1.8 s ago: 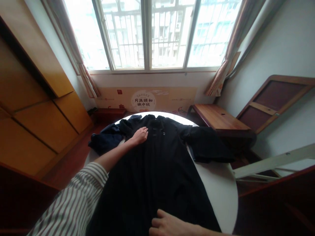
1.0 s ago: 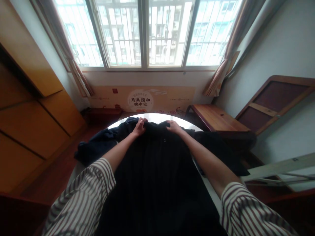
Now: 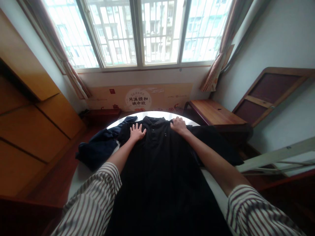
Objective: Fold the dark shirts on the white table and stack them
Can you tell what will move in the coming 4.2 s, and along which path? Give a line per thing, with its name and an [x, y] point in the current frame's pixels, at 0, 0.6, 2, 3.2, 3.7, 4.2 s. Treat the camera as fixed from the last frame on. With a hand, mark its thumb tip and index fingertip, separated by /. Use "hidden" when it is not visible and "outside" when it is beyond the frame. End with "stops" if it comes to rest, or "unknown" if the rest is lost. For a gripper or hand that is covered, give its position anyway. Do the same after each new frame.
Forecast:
black polo shirt: [157, 169] [160, 171] [157, 167] [157, 177] [160, 181] [157, 179]
left hand: [146, 130]/[141, 125] [145, 129]/[141, 125] [144, 129]/[139, 124] [127, 131]/[121, 123] unknown
right hand: [170, 124]/[173, 121] [182, 125]/[183, 116] [166, 124]/[169, 121] [150, 169]/[147, 157] stops

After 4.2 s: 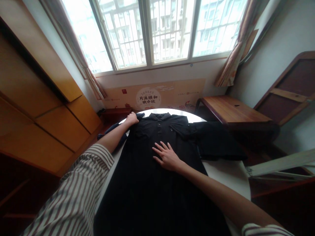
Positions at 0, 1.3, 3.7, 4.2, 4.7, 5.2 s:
black polo shirt: [158, 165] [160, 167] hidden hidden [163, 160] [162, 147]
left hand: [141, 122]/[136, 117] [125, 165]/[125, 162] unknown
right hand: [153, 158]/[152, 148] [206, 186]/[209, 186] unknown

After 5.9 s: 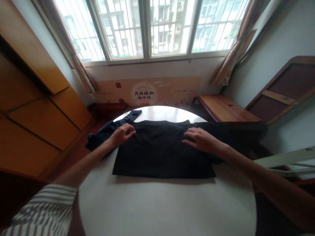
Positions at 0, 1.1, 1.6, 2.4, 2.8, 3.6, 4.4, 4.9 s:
black polo shirt: [160, 149] [163, 188] [157, 183] [154, 186] [169, 206] [186, 182] [189, 187] [190, 189]
left hand: [133, 132]/[132, 131] [75, 165]/[85, 147] [125, 144]/[123, 142] [113, 179]/[113, 166] [154, 189]/[145, 152] outside/[267, 230] [188, 139]/[186, 133] [203, 209]/[204, 191]
right hand: [185, 140]/[186, 137] [274, 165]/[253, 155] [186, 137]/[179, 134] [152, 203]/[145, 184] [158, 151]/[150, 155] [193, 146]/[191, 132] [221, 206]/[219, 171] [183, 162]/[175, 151]

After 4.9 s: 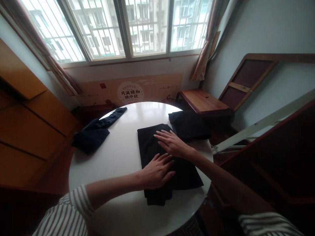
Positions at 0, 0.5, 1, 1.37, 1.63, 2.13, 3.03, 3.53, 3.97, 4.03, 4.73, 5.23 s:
black polo shirt: [166, 163] [166, 157] [166, 161] [167, 160] [166, 160] [167, 162] [167, 163] [165, 161] [164, 163] [160, 166] [149, 153] [158, 175]
left hand: [174, 173]/[177, 162] [183, 201]/[185, 180] [189, 200]/[183, 196] [178, 185]/[177, 180] [176, 201]/[182, 183] [142, 137]/[134, 132] [145, 155]/[141, 154] [147, 148]/[143, 144] [144, 151]/[143, 146] [140, 156]/[140, 149] [129, 159]/[129, 136] unknown
right hand: [161, 143]/[155, 137] [154, 129]/[155, 125] [143, 129]/[143, 130] [150, 135]/[148, 131] [157, 133]/[160, 126] [160, 131]/[164, 126] [177, 150]/[180, 141] [174, 147]/[175, 132] [176, 145]/[175, 132] [179, 148]/[178, 133] [169, 137]/[168, 127] [199, 164]/[203, 153]

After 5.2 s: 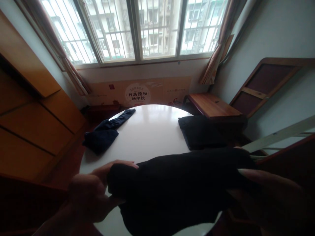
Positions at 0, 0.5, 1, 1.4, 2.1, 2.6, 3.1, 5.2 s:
black polo shirt: [177, 187] [158, 150] [159, 148] [159, 148] [159, 151] [186, 133] [202, 130] [201, 126]
navy blue shirt: [102, 136] [102, 136] [102, 136] [102, 136] [102, 136] [102, 136] [102, 136] [112, 140]
right hand: [226, 180]/[232, 168] [166, 136]/[171, 128] [169, 134]/[176, 126] [166, 139]/[166, 131] [168, 141]/[167, 132] [202, 140]/[196, 131] [199, 148]/[187, 140] [165, 139]/[161, 138]

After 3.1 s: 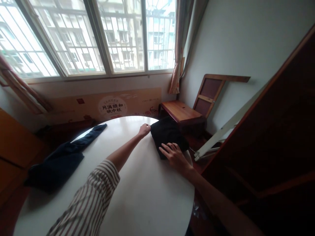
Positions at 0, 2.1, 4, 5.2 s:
navy blue shirt: [58, 166] [66, 168] [113, 169] [113, 148]
left hand: [153, 126]/[153, 128] [99, 150]/[100, 146] [97, 171]/[94, 161] [98, 144]/[100, 141]
right hand: [169, 153]/[158, 147] [138, 150]/[134, 150] [95, 208]/[96, 168] [125, 133]/[124, 131]

